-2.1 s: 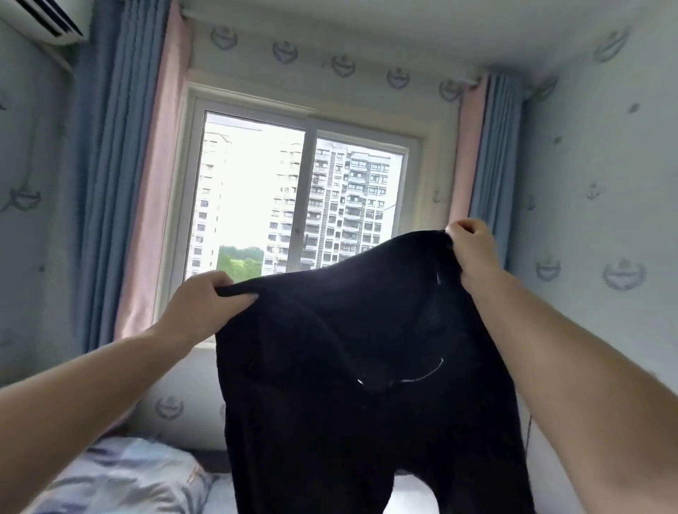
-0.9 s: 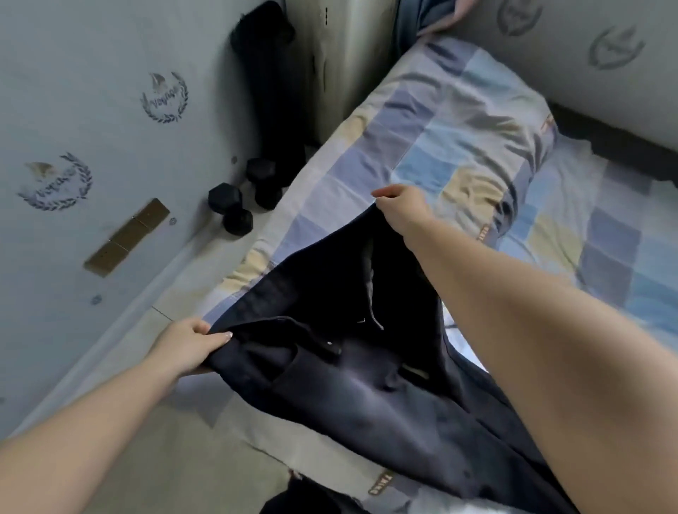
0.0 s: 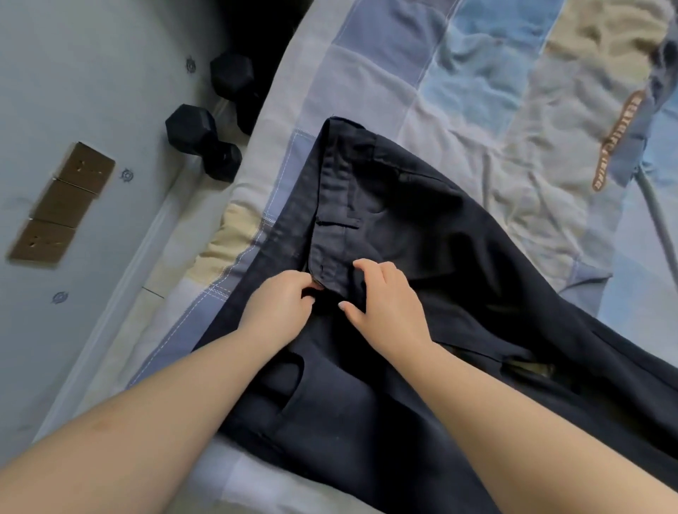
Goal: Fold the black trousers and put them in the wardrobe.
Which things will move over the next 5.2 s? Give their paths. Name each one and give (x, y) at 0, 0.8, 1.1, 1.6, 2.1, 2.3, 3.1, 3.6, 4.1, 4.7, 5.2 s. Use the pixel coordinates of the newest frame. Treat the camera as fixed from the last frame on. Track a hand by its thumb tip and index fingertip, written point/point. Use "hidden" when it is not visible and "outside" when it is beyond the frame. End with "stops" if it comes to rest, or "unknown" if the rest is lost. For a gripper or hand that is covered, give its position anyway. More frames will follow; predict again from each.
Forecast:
black trousers: (408, 329) (458, 359) (458, 359) (618, 396) outside outside outside outside outside (652, 370) (583, 350)
left hand: (310, 290)/(321, 280) (517, 343)/(526, 341) outside outside outside outside outside outside outside outside (611, 411)/(613, 402)
right hand: (344, 299)/(356, 262) (599, 396)/(588, 376) outside outside outside outside outside outside outside outside outside

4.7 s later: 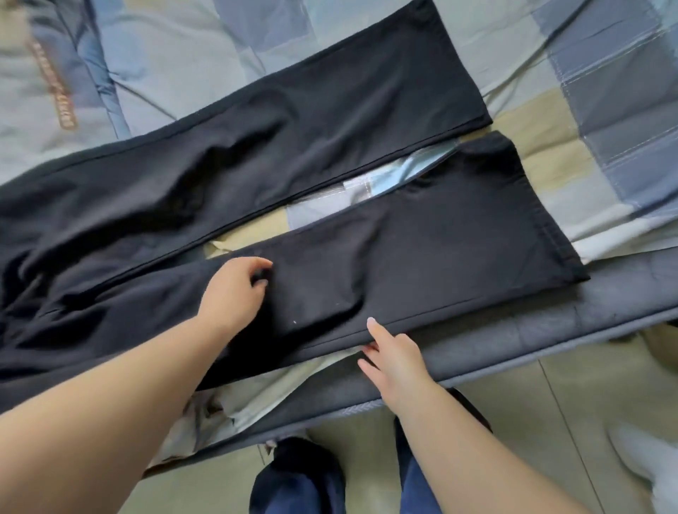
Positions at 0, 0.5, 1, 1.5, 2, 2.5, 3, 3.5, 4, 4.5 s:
black trousers: (254, 201) (205, 232) (133, 284) (75, 310) (89, 321) (36, 346) outside (19, 260) (40, 238) (175, 206)
left hand: (261, 281)/(270, 263) (183, 271)/(195, 260) outside outside outside outside outside outside outside (230, 270)/(231, 278)
right hand: (367, 322)/(374, 331) (290, 356)/(295, 363) (90, 418)/(96, 421) (58, 425)/(53, 429) (95, 492)/(101, 487) (39, 409)/(47, 411) outside outside/(20, 165) (58, 194)/(49, 195) (406, 265)/(369, 242)

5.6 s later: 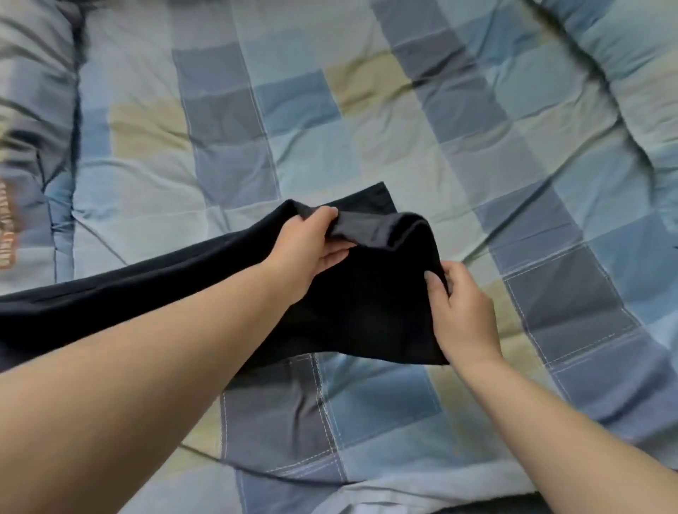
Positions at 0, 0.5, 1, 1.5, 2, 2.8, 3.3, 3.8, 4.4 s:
black trousers: (233, 276) (222, 295) (221, 292) (217, 302) (223, 307) outside outside outside outside
left hand: (336, 211)/(341, 214) (351, 301)/(344, 285) (307, 350)/(297, 326) (286, 341)/(285, 340) (360, 277)/(349, 261) outside outside outside outside
right hand: (429, 268)/(427, 264) (420, 275)/(424, 278) (421, 281)/(417, 301) (442, 281)/(436, 293) (420, 285)/(414, 274) outside outside outside outside

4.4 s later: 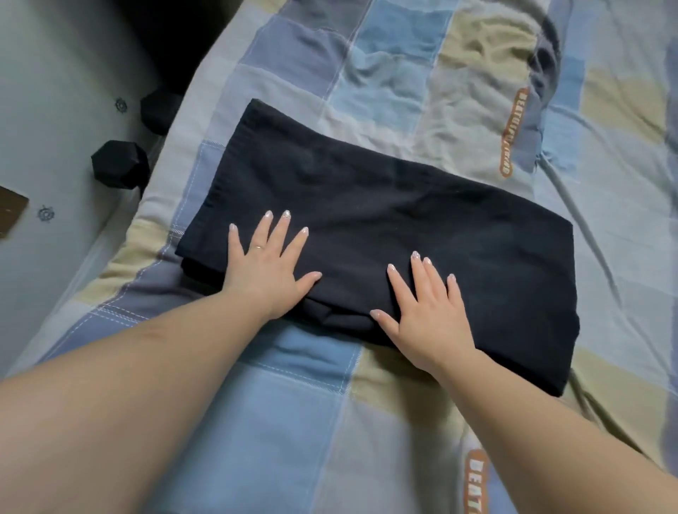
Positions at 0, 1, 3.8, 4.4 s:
black trousers: (387, 238) (574, 339) (256, 182) (296, 201)
left hand: (320, 268)/(303, 223) (571, 242)/(544, 234) (310, 323)/(319, 334) (360, 321)/(360, 350)
right hand: (377, 304)/(394, 261) (549, 373)/(542, 378) (271, 257)/(268, 237) (416, 196)/(414, 172)

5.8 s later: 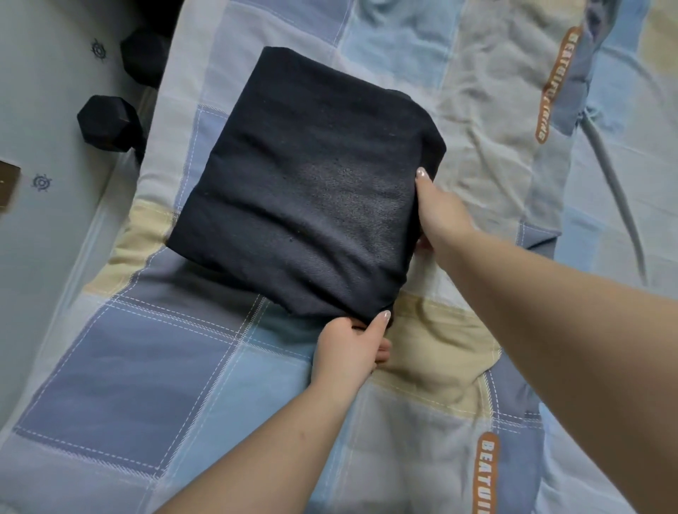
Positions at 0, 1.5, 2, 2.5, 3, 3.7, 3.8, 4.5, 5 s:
black trousers: (312, 191) (319, 201) (570, 326) hidden hidden hidden hidden hidden hidden
left hand: (385, 311)/(384, 338) (280, 161)/(271, 179) (462, 252)/(428, 251) unknown
right hand: (416, 167)/(409, 198) (380, 215)/(381, 210) outside unknown

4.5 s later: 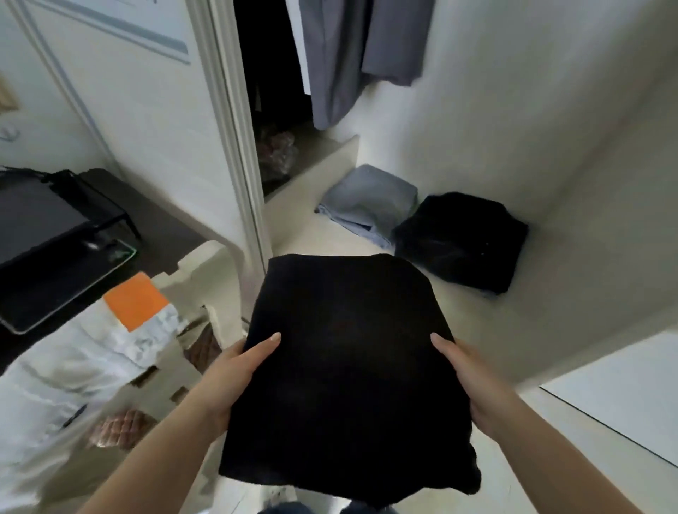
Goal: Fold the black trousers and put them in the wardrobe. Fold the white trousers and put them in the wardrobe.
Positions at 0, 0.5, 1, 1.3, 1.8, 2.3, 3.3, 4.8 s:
black trousers: (350, 373) (376, 272) (391, 188) (383, 178) (386, 174) (386, 174) (386, 174) hidden
white trousers with orange patch: (69, 376) (69, 376) (69, 376) (69, 376) (69, 376) (69, 376) (69, 376) (66, 440)
left hand: (281, 334)/(289, 340) (348, 239)/(345, 253) (371, 167)/(366, 176) (365, 157)/(355, 160) (380, 188)/(383, 171) (377, 191)/(376, 178) (341, 175)/(348, 169) (21, 299)/outside
right hand: (427, 335)/(416, 339) (432, 285)/(429, 285) (430, 203)/(428, 201) (414, 189)/(414, 194) (384, 184)/(395, 174) (381, 191)/(393, 183) (375, 162)/(375, 146) outside

